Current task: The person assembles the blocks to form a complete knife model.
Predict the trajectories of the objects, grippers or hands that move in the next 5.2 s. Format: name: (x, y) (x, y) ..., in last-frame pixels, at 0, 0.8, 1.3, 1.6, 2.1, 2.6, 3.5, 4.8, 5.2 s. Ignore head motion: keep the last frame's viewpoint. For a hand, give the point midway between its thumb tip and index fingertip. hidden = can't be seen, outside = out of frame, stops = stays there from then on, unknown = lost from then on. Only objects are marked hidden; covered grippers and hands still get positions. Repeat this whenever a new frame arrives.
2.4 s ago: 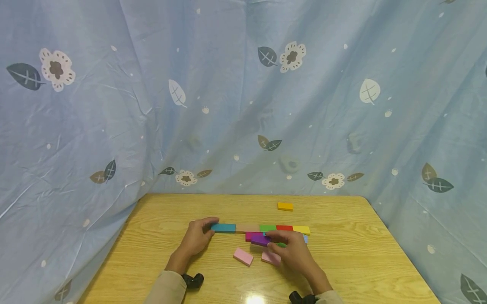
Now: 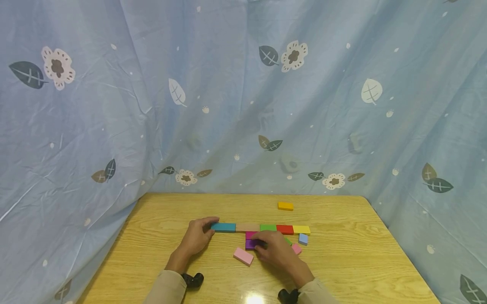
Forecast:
green rectangular block: (288, 241) (280, 250) (285, 261) (286, 260) (295, 259) (305, 254) (307, 254) (275, 245) (273, 245)
small light blue square block: hidden (295, 267) (300, 277) (301, 277) (307, 282) stops
right hand: (254, 245) (281, 248) (285, 255) (286, 257) (299, 255) (311, 254) (313, 253) (280, 245) (278, 246)

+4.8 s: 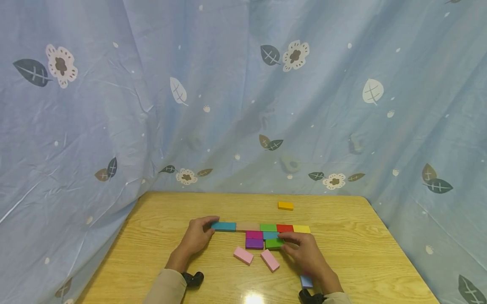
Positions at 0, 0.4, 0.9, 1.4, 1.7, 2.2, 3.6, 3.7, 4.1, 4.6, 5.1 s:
right hand: (280, 244) (278, 245) (277, 245) (278, 244) (281, 246) (279, 257) (277, 258) (277, 258) (278, 260) (277, 260) (276, 257)

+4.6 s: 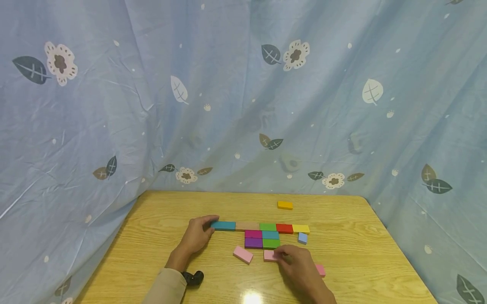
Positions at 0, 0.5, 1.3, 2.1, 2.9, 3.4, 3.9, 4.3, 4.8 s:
light pink rectangular block: (243, 254) (243, 254) (243, 254) (243, 254) (251, 252) (252, 253) stops
left hand: (217, 225) (217, 225) (218, 225) (217, 225) (218, 224) (218, 224) (218, 225) (218, 224) (235, 228)
right hand: (276, 259) (276, 256) (259, 256) (249, 256) (255, 253) (252, 256) (253, 255) (254, 254) (288, 245)

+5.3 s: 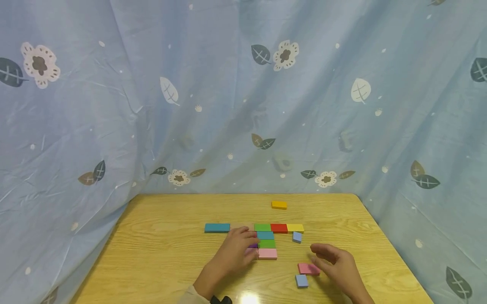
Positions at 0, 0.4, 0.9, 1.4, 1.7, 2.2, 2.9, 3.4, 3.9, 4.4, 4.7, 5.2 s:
deep pink rectangular block: (309, 269) (309, 269) (308, 268) (310, 267) (308, 255) (296, 234) (285, 235) stops
right hand: (312, 254) (312, 263) (314, 268) (317, 267) (316, 254) (303, 234) (293, 234) (289, 235) (288, 237) (288, 236) (289, 227) (291, 199)

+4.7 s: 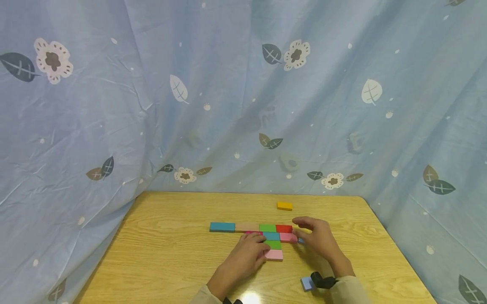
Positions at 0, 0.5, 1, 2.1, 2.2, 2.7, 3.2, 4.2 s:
orange-yellow rectangular block: (285, 206) (285, 206) (285, 205) (293, 208) (296, 212) (308, 232) (298, 241) (290, 244)
right hand: (295, 228) (298, 201) (292, 201) (301, 209) (305, 212) (317, 233) (306, 242) (297, 247)

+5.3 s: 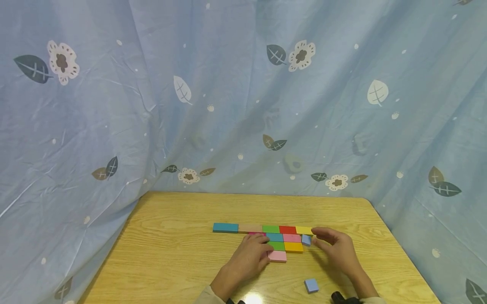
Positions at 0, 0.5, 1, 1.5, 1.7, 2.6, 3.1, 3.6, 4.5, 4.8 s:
right hand: (314, 237) (311, 241) (316, 241) (311, 242) (312, 240) (307, 239) (305, 239) (304, 239) (307, 235) (317, 237)

